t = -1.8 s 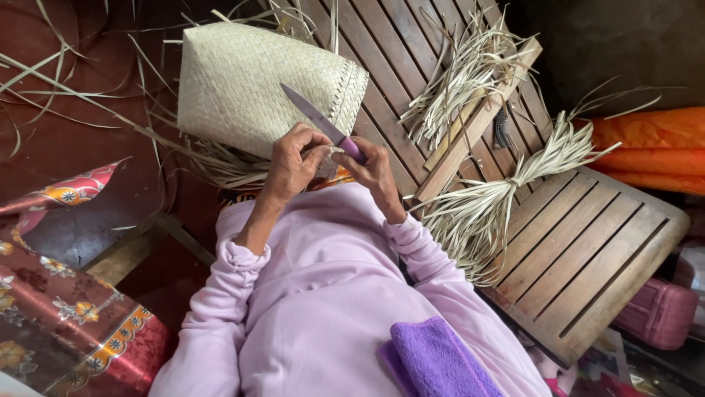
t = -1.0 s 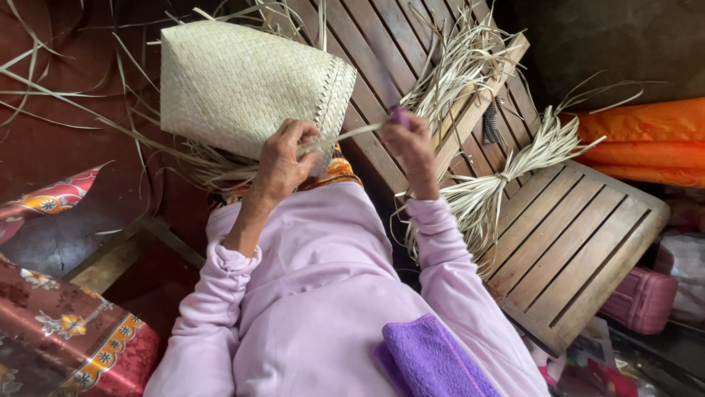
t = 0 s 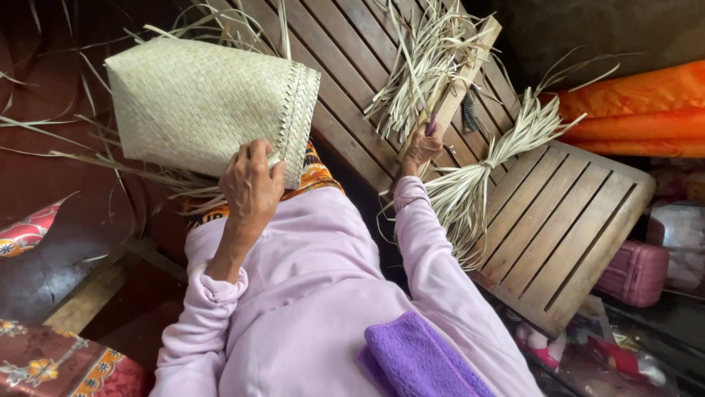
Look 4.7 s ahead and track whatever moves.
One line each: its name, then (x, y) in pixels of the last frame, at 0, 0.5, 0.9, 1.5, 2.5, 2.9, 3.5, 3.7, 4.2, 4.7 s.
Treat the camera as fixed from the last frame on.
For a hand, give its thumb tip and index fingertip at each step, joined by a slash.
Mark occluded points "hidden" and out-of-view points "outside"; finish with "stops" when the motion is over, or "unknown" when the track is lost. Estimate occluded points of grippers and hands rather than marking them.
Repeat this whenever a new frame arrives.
knife with purple handle: (435, 110) (427, 109) (436, 84) (445, 66) (414, 58) (404, 51) (416, 68) (411, 61) (426, 47) (383, 72)
long dried leaf strip: (410, 68) (403, 68) (405, 60) (405, 61) (401, 53) hidden hidden hidden hidden hidden
right hand: (430, 120)/(426, 123) (418, 114)/(426, 112) (427, 97)/(427, 104) (430, 85)/(429, 88) (413, 65)/(417, 70) (414, 62)/(417, 69) (420, 86)/(419, 92) (414, 75)/(415, 85) (433, 60)/(430, 73) (389, 99)/(386, 99)

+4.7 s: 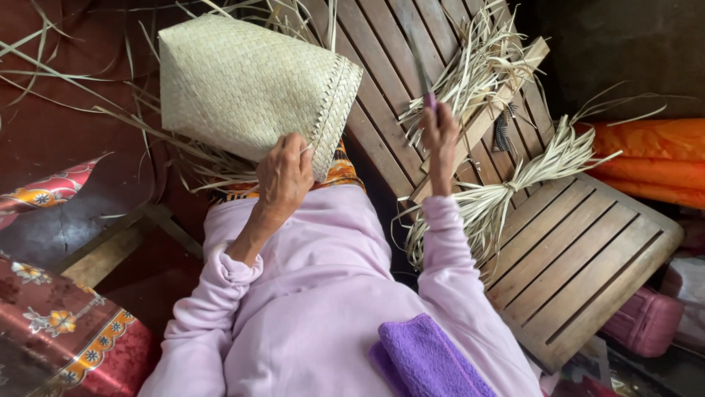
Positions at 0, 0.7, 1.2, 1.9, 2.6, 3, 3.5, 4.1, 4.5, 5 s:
knife with purple handle: (424, 82) (314, 146) (312, 148) (306, 145) (305, 150) (334, 121) (319, 122) (588, 75) (690, 123) (568, 102)
long dried leaf strip: hidden hidden hidden hidden hidden (327, 151) (321, 155) (439, 63) (618, 20) (582, 53)
left hand: (311, 150)/(303, 151) (306, 152)/(301, 153) (306, 153)/(301, 155) (304, 152)/(302, 157) (317, 154)/(316, 157) (322, 150)/(318, 149) (328, 160)/(324, 153) (312, 152)/(309, 144) (307, 148)/(307, 150) (306, 147)/(304, 135)
right hand: (426, 110)/(422, 109) (339, 170)/(335, 157) (339, 170)/(333, 156) (337, 167)/(330, 151) (332, 170)/(325, 152) (335, 152)/(337, 153) (327, 153)/(333, 155) (548, 100)/(540, 115) (662, 117)/(655, 110) (545, 104)/(535, 110)

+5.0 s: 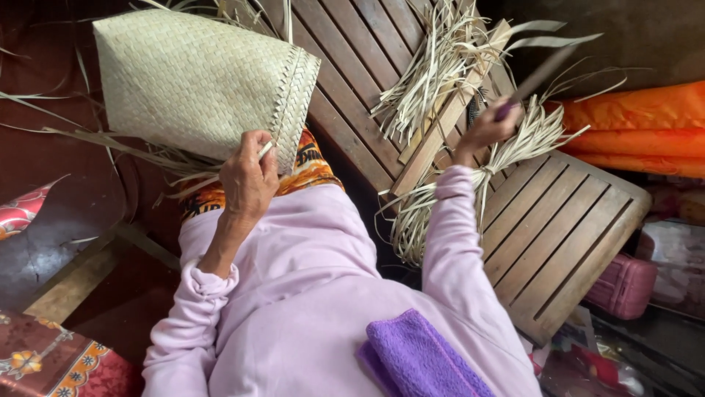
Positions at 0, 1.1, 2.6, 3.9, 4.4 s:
knife with purple handle: (527, 87) (449, 127) (431, 142) (272, 141) (270, 142)
long dried leaf strip: (534, 40) (458, 89) hidden hidden hidden
left hand: (272, 149)/(268, 137) (276, 151)/(262, 141) (273, 148)/(267, 149) stops
right hand: (506, 91)/(498, 98) (438, 147)/(441, 143) (428, 164)/(429, 155) (303, 164)/(295, 147) (302, 165)/(293, 147)

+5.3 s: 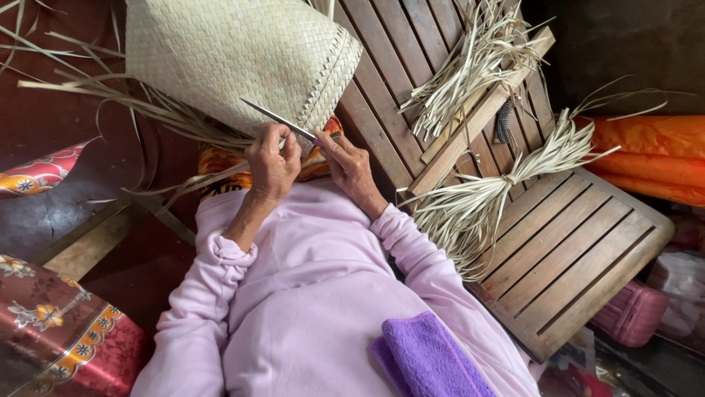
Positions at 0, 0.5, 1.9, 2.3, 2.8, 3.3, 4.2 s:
knife with purple handle: (289, 125) (283, 123) (367, 111) (580, 105) outside outside (474, 120)
woven straw basket: (240, 57) (241, 58) (240, 55) (242, 55) (236, 45) (235, 43) (234, 34)
long dried leaf strip: hidden hidden (320, 137) (418, 108) (687, 8) (639, 86) hidden
left hand: (289, 134)/(289, 134) (292, 135)/(291, 135) (313, 142)/(308, 129) (302, 141)/(301, 123) (300, 142)/(301, 130) (297, 139)/(299, 132) (301, 133)/(302, 125)
right hand: (320, 149)/(312, 131) (316, 147)/(308, 128) (349, 135)/(349, 136) (544, 104)/(546, 120) outside outside (464, 121)/(462, 123)

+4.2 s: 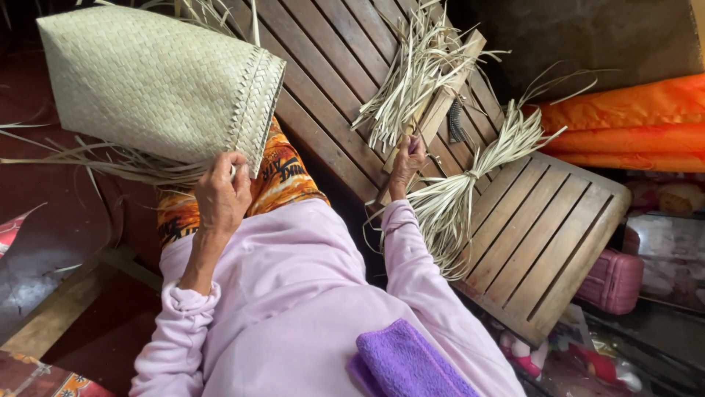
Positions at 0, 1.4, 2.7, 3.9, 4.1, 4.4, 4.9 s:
knife with purple handle: (416, 132) (321, 115) (332, 152) (274, 142) (271, 143) (270, 144) (266, 145)
woven straw basket: (161, 86) (208, 90) (217, 116) stops
left hand: (244, 168)/(243, 160) (257, 171)/(214, 132) (268, 168)/(262, 168) (273, 147)/(270, 143) stops
right hand: (407, 134)/(406, 137) (283, 136)/(291, 144) (312, 173)/(306, 175) (299, 172)/(295, 157) (299, 172)/(294, 157) (296, 174)/(291, 159) (295, 174)/(288, 160)

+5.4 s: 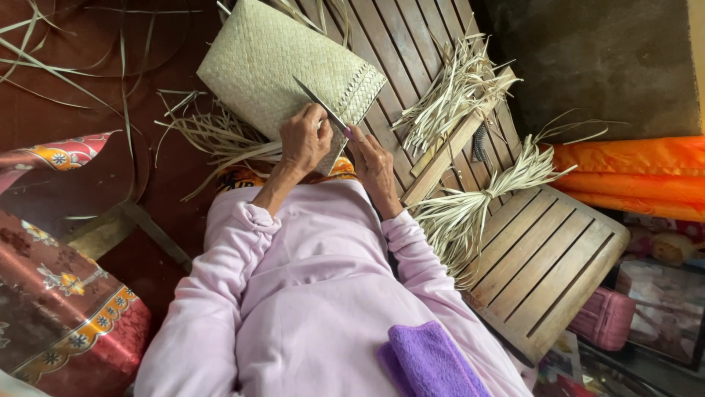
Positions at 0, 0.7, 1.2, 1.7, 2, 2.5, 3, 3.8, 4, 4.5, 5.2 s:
knife with purple handle: (327, 111) (321, 111) (321, 107) (323, 104) (350, 100) (347, 112) (347, 110) (348, 110) (344, 110) (326, 117) (324, 117)
left hand: (326, 125)/(325, 121) (325, 124)/(324, 124) (328, 117)/(327, 117) (311, 116)/(312, 117) (313, 113)/(315, 112) (316, 116)/(322, 112) (320, 121)/(319, 116) (320, 122)/(320, 117) (321, 126)/(317, 117) stops
right hand: (350, 144)/(346, 125) (343, 141)/(339, 123) (345, 136)/(341, 117) (340, 134)/(338, 114) (360, 133)/(355, 126) (337, 136)/(341, 147) (336, 136)/(341, 147) (336, 135)/(341, 146) (334, 136)/(339, 147) (343, 149)/(345, 138) (347, 145)/(344, 131)

